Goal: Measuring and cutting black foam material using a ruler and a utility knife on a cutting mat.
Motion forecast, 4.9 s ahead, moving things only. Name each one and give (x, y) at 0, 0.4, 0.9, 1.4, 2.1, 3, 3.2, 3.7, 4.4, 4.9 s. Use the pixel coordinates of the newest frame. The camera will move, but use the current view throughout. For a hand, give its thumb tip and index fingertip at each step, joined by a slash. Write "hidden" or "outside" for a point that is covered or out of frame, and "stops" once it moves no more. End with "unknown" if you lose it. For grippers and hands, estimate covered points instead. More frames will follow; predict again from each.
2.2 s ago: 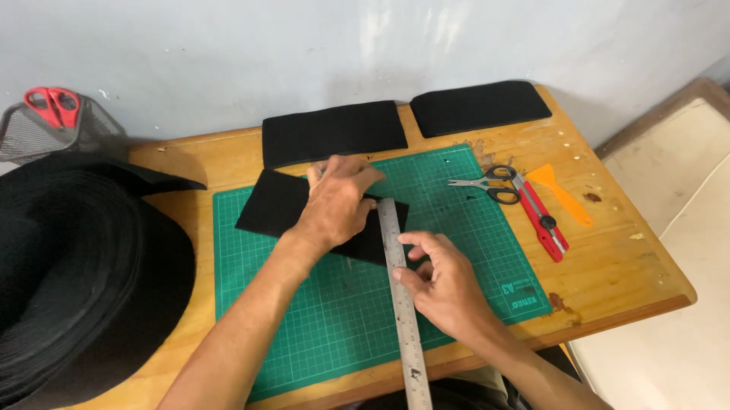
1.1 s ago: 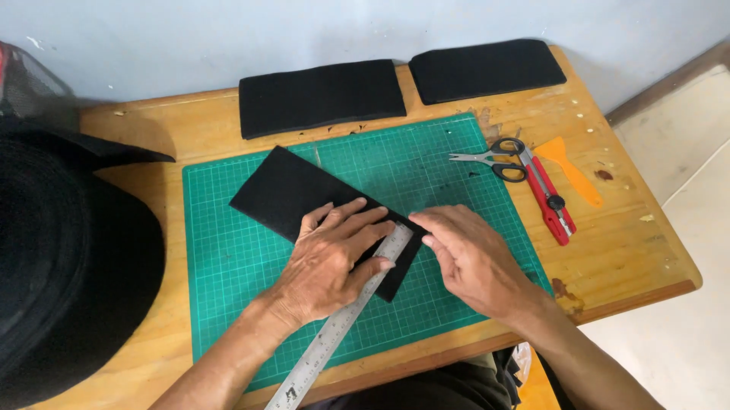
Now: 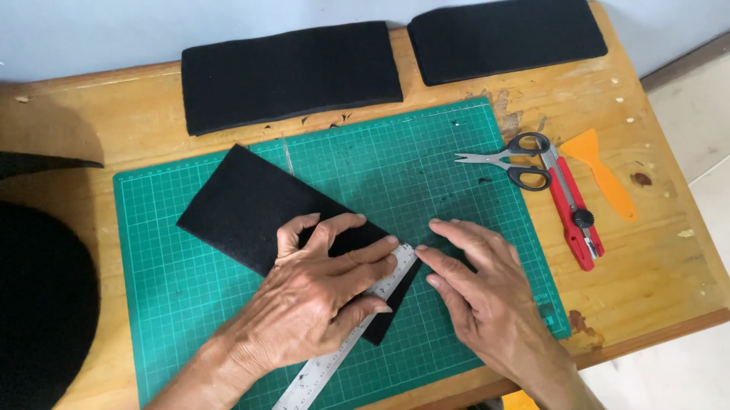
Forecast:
steel ruler: (340, 344) (341, 339) (353, 331) (356, 331) (359, 330) (351, 357) (347, 365) (347, 373) (364, 347) (387, 315)
black foam rectangle: (294, 236) (293, 232) (296, 230) (296, 230) (296, 229) (296, 241) (295, 247) (298, 251) (307, 241) (310, 234)
left hand: (384, 305)/(391, 262) (378, 308)/(400, 269) (378, 302)/(402, 264) (379, 314)/(402, 266) (382, 319)/(402, 269) (384, 330)/(405, 270) (383, 333)/(403, 274) (384, 337)/(404, 279) (391, 328)/(409, 273) (393, 321)/(413, 266)
right hand: (430, 277)/(417, 252) (433, 274)/(414, 248) (433, 273)/(428, 249) (432, 274)/(426, 248) (434, 273)/(424, 249) (431, 277)/(423, 256) (432, 278)/(420, 258) (438, 283)/(427, 252) (426, 257)/(413, 258) (449, 236)/(438, 221)

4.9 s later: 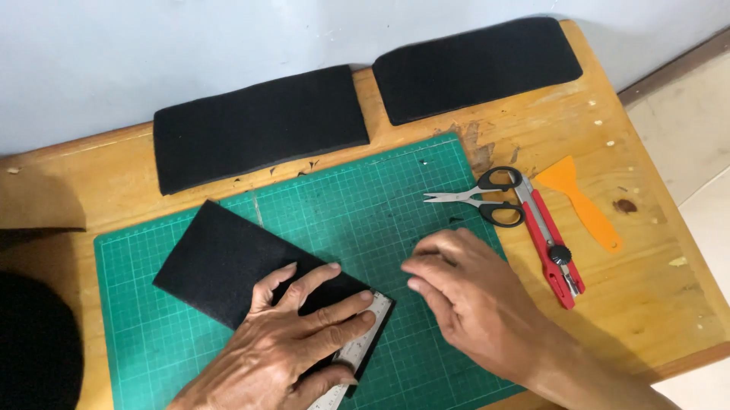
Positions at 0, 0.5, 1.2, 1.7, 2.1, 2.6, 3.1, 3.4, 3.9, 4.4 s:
steel ruler: (347, 370) (348, 372) (338, 377) (350, 360) (354, 353) (352, 354) (349, 355) (329, 384) outside outside
black foam rectangle: (269, 290) (269, 295) (264, 297) (274, 291) (276, 289) (275, 289) (274, 288) (269, 288) (257, 304) (255, 306)
red utility knife: (549, 241) (544, 251) (538, 266) (440, 314) (430, 318) (429, 318) (428, 316) (427, 310) (435, 318) (438, 337)
left hand: (356, 374)/(373, 318) (355, 377)/(373, 322) (349, 381)/(367, 324) (355, 371)/(373, 315) (354, 369)/(373, 315) (354, 370)/(371, 315) (354, 367)/(371, 310) (337, 359)/(369, 319) (325, 368)/(362, 326) (329, 371)/(363, 330)
right hand: (412, 282)/(404, 265) (475, 217)/(474, 178) (531, 283)/(526, 258) (470, 332)/(423, 285) (453, 348)/(416, 296) (457, 331)/(414, 292) (451, 326)/(410, 290) (449, 319)/(412, 294) (430, 331)/(406, 300) (430, 368)/(425, 323)

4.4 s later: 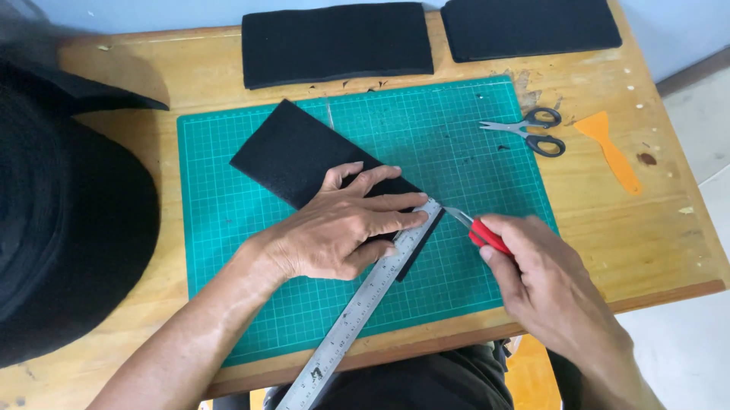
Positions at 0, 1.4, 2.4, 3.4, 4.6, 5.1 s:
steel ruler: (358, 311) (376, 280) (378, 275) (377, 278) stops
red utility knife: (488, 237) (490, 226) (487, 224) (487, 226) (485, 223) (473, 224)
right hand: (485, 252)/(480, 220) (482, 235)/(458, 196) (481, 235)/(453, 200) (479, 235)/(453, 202) (477, 242)/(463, 210) (464, 239)/(453, 216)

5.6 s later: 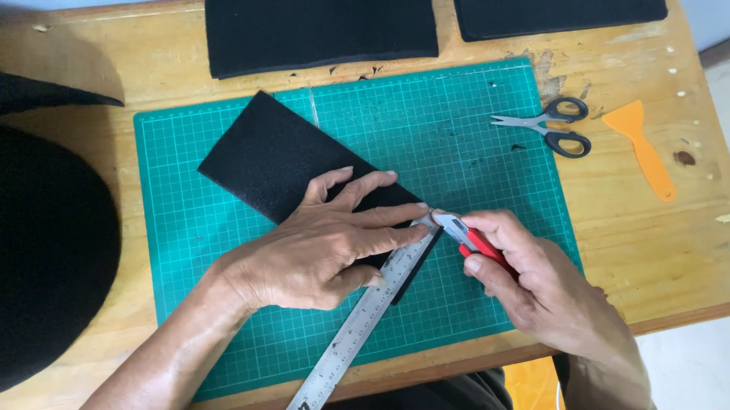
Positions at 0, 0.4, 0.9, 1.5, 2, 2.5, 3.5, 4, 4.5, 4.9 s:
steel ruler: (364, 314) (362, 317) (358, 321) (360, 323) (363, 319) (383, 296) (417, 255) (408, 260) (378, 296) (367, 312)
black foam rectangle: (317, 195) (316, 195) (315, 196) (316, 197) (319, 198) (328, 193) (341, 187) (337, 186) (327, 188) (321, 195)
red utility knife: (479, 244) (478, 244) (478, 245) (477, 244) (477, 296) (493, 238) (491, 239) (492, 229) (506, 255) (503, 228)
left hand: (377, 284)/(430, 229) (382, 271)/(430, 230) (377, 258)/(432, 230) (373, 293)/(427, 231) (376, 296)/(426, 235) (378, 293)/(436, 229) (402, 284)/(434, 226) (393, 286)/(435, 223) (384, 288)/(432, 228) (380, 296)/(428, 231)
right hand: (469, 264)/(456, 236) (469, 265)/(458, 235) (469, 265)/(455, 231) (468, 263)/(455, 233) (467, 307)/(448, 272) (486, 244)/(462, 211) (490, 252)/(470, 206) (497, 251)/(471, 200) (469, 254)/(463, 228) (477, 237)/(465, 199)

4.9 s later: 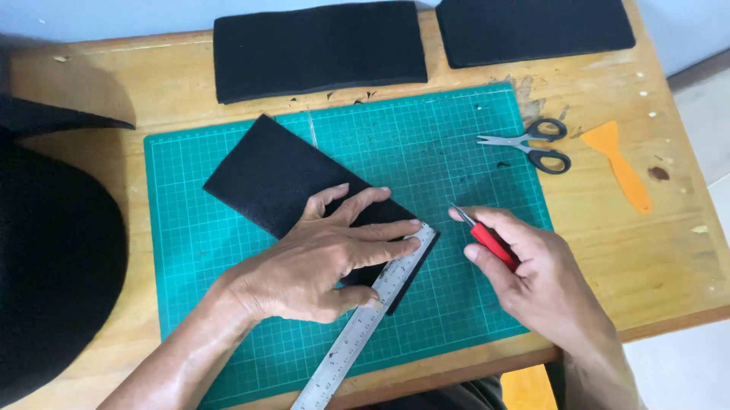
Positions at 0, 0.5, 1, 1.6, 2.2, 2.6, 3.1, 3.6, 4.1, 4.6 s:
steel ruler: (363, 322) (354, 334) (355, 335) (354, 336) (354, 336) (355, 333) (358, 329) (358, 328) (359, 328) (364, 323)
red utility knife: (489, 240) (479, 246) (476, 247) (475, 266) (437, 317) stops
right hand: (466, 249)/(454, 213) (459, 257)/(435, 223) (457, 258)/(434, 223) (453, 272)/(440, 232) (438, 310)/(406, 284) (435, 311)/(405, 274) (438, 314)/(410, 275) (439, 313)/(410, 278) (437, 312)/(411, 281) (438, 313)/(413, 285)

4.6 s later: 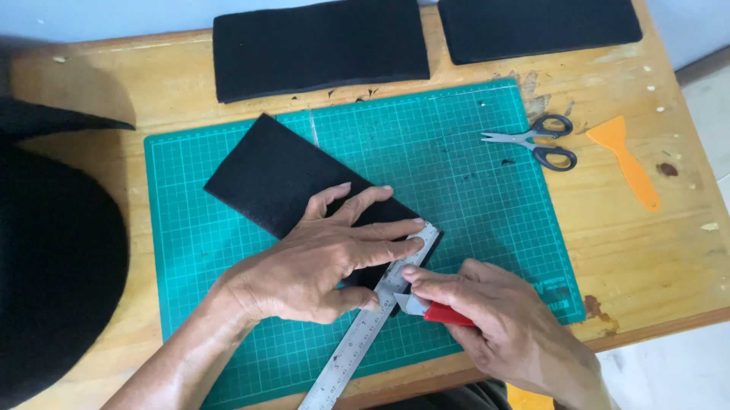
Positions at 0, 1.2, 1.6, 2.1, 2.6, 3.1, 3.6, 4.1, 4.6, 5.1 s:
steel ruler: (367, 323) (404, 276) (407, 272) (392, 286) (363, 326) (350, 348) (353, 348) (350, 350) (350, 346) (366, 321)
black foam rectangle: (319, 211) (332, 203) (335, 203) (330, 202) (319, 211) (317, 216) (318, 217) (317, 217) (317, 213) (320, 211)
red utility knife: (445, 313) (492, 240) (503, 238) (499, 242) (464, 322) (447, 330) (441, 331) stops
left hand: (371, 305)/(422, 241) (391, 292)/(432, 243) (400, 294)/(429, 244) (383, 300)/(427, 242) (372, 306)/(418, 251) (374, 297)/(420, 254) (378, 296)/(422, 253) (377, 295)/(420, 254) (373, 294)/(418, 253) (380, 292)/(418, 251)
right hand: (442, 312)/(416, 284) (478, 245)/(454, 222) (489, 248)/(456, 218) (485, 250)/(467, 210) (463, 335)/(437, 282) (443, 343)/(418, 299) (437, 342)/(413, 296) (437, 342)/(414, 297) (435, 344)/(410, 295) (449, 360)/(414, 292)

